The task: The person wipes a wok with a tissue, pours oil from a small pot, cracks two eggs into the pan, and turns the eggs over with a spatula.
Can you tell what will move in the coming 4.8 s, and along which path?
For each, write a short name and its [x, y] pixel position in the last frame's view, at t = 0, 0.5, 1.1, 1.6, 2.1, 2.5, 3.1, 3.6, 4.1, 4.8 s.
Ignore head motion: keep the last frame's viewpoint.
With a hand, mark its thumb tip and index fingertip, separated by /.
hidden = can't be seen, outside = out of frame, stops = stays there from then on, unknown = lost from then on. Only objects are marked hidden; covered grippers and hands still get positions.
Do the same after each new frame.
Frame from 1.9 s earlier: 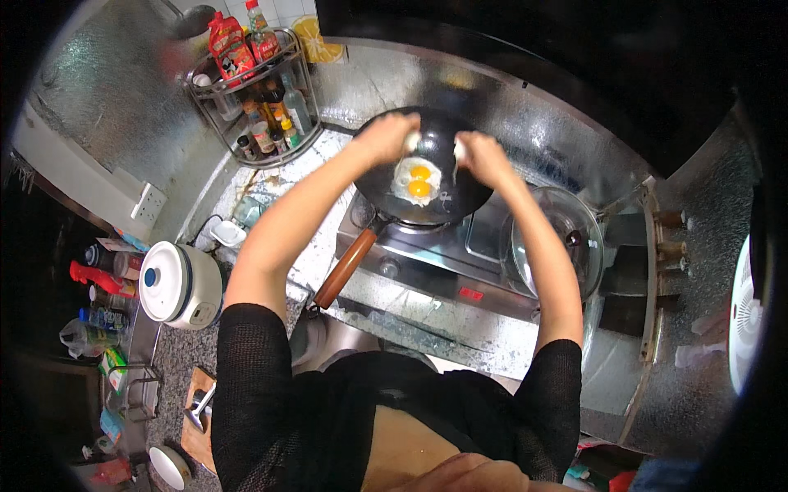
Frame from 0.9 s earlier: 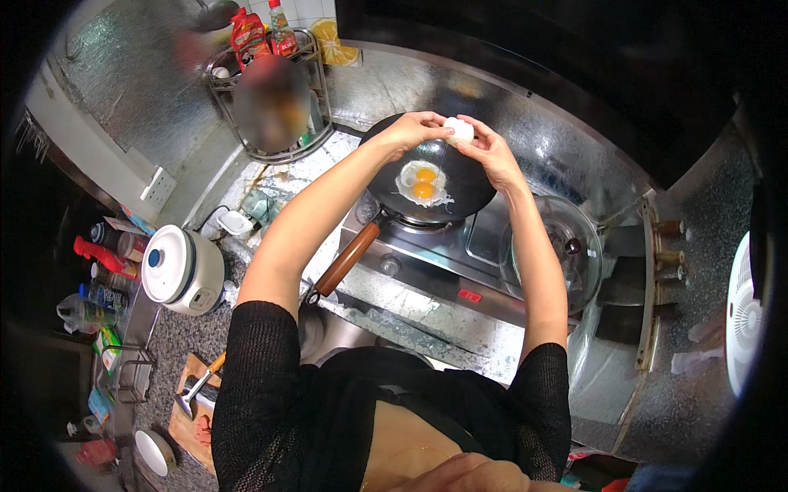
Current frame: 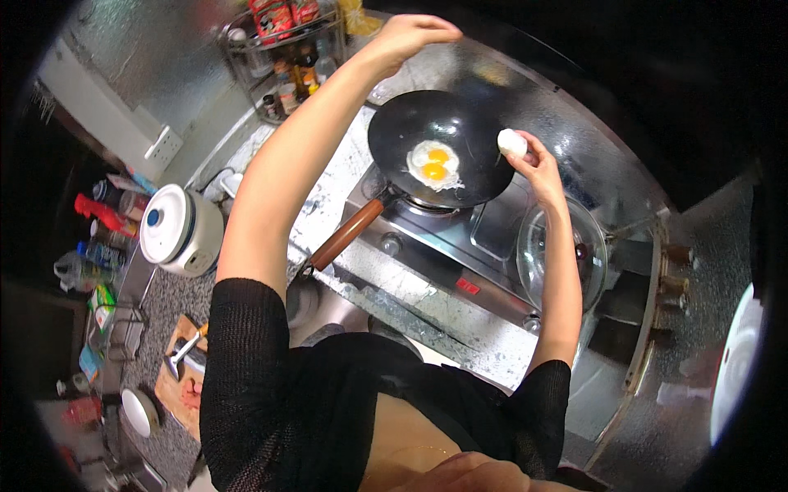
white eggshell halves: [512, 143] [319, 97] [123, 438] [199, 324] [221, 283] [180, 438] outside outside outside hidden
crumpled white tissue: [231, 257] [231, 257] [231, 257] [231, 257] [254, 281] [194, 428] outside outside outside outside
left hand: [454, 39]/[456, 35] [306, 104]/[297, 51] [168, 421]/[151, 397] [242, 306]/[226, 294] [252, 284]/[252, 281] [197, 434]/[194, 421] outside outside outside outside
right hand: [510, 157]/[514, 134] [375, 87]/[376, 51] [132, 406]/[124, 385] [230, 303]/[226, 281] [249, 280]/[247, 261] [200, 427]/[183, 419] outside outside outside outside

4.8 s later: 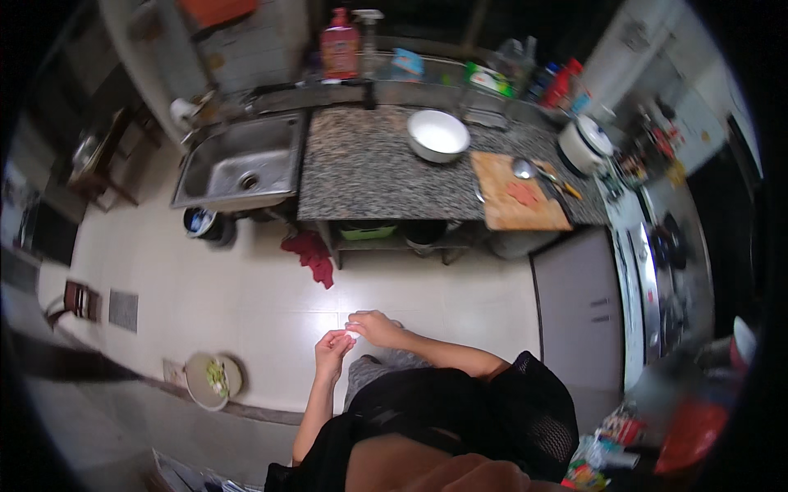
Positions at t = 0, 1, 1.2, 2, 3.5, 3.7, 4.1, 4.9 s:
metal spatula with yellow handle: [545, 176] [545, 176] [545, 176] [544, 177] [696, 258] [695, 256] [694, 256] [693, 244]
crumpled white tissue: [351, 333] [585, 291] [589, 276] [550, 199] hidden hidden hidden hidden
left hand: [348, 338]/[346, 333] [575, 291]/[573, 290] [580, 275]/[578, 275] [538, 202]/[538, 200] [653, 240]/[650, 242] [651, 241]/[649, 242] [652, 237]/[649, 244] [629, 282]/[625, 280]
right hand: [351, 328]/[352, 325] [571, 293]/[577, 291] [581, 280]/[583, 277] [557, 198]/[559, 194] [680, 292]/[678, 293] [679, 290]/[677, 292] [678, 288]/[675, 288] [690, 285]/[684, 286]

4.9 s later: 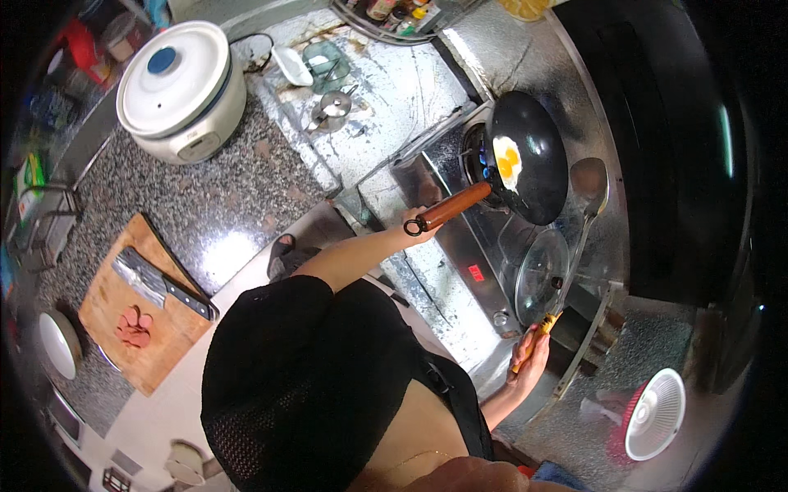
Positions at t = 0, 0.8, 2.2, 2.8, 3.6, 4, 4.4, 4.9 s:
metal spatula with yellow handle: [575, 256] [553, 225] [563, 220] [564, 215] [559, 219] [571, 231] [574, 229] [565, 217]
left hand: [439, 228]/[433, 220] [421, 187]/[433, 213] [438, 213]/[442, 216] stops
right hand: [547, 337]/[534, 330] [552, 279]/[562, 269] [561, 269]/[570, 260] [560, 268]/[569, 259] [553, 267]/[562, 257] [560, 285]/[570, 273] [561, 282]/[570, 271] [556, 261]/[565, 251]

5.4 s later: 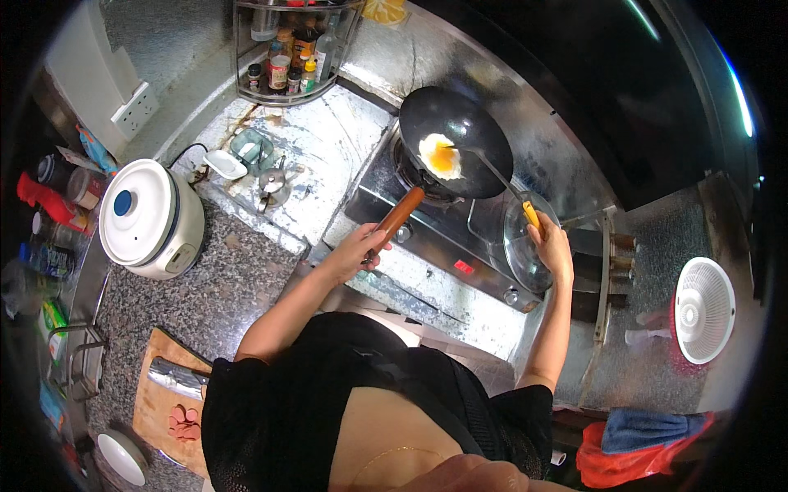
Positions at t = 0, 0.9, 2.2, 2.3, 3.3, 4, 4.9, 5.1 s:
metal spatula with yellow handle: [500, 177] [504, 176] [511, 189] [513, 191] [521, 188] [512, 198] stops
left hand: [383, 232]/[388, 232] [382, 232]/[388, 232] [382, 231]/[388, 232] [382, 231]/[387, 232] [391, 240]/[385, 229] [395, 242]/[388, 231] stops
right hand: [531, 227]/[536, 213] [534, 225]/[536, 217] [540, 238]/[545, 226] [543, 241]/[549, 228] [547, 241]/[553, 228] [541, 251]/[547, 238] stops

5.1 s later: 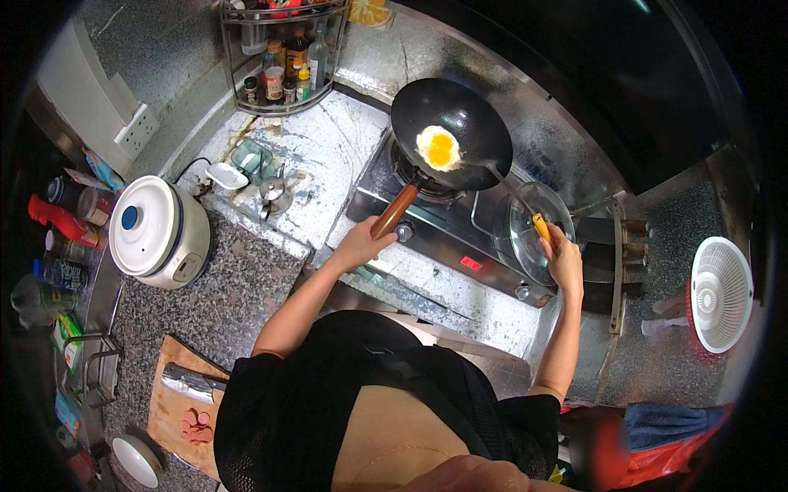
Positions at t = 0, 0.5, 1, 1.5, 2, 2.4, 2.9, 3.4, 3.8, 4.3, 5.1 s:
metal spatula with yellow handle: [511, 189] [489, 195] [470, 211] [468, 211] [464, 199] [467, 197] [464, 185] [470, 186] [514, 184] [515, 180] [511, 165]
left hand: [396, 238]/[388, 227] [456, 259]/[461, 247] [470, 265]/[469, 272] [469, 280]/[466, 276] [440, 273]/[430, 249] [443, 278]/[428, 230] [459, 266]/[440, 211] [439, 271]/[427, 227] [389, 250]/[378, 219] [396, 240]/[377, 228] [393, 237]/[376, 229]
right hand: [543, 238]/[548, 225] [502, 264]/[494, 256] [455, 280]/[473, 268] [450, 292]/[470, 268] [461, 288]/[446, 268] [440, 275]/[433, 256] [452, 250]/[450, 239] [486, 214]/[486, 207] [540, 180]/[544, 185] [545, 157]/[544, 169] [529, 136]/[532, 147]

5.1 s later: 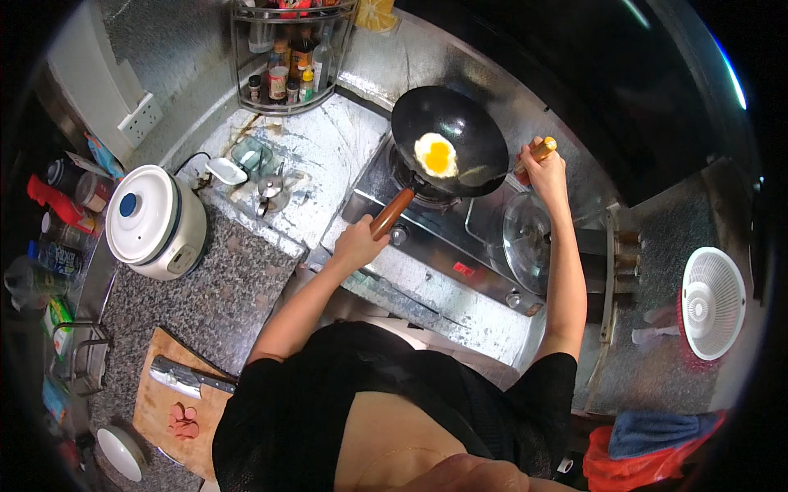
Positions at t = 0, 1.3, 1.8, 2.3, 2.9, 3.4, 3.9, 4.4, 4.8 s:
metal spatula with yellow handle: [506, 172] [498, 164] [508, 176] [516, 180] [524, 187] [509, 169] [460, 131] [455, 130] [449, 131]
left hand: [387, 239]/[371, 230] [386, 238]/[371, 230] [387, 240]/[371, 231] [398, 236]/[388, 236] [387, 236]/[378, 233] stops
right hand: [524, 144]/[527, 155] [514, 142]/[517, 150] [530, 157]/[530, 167] [544, 165]/[541, 174] [550, 175]/[544, 182] [529, 153]/[527, 160] [470, 128]/[473, 132] [463, 127]/[467, 129] [455, 128]/[462, 129]

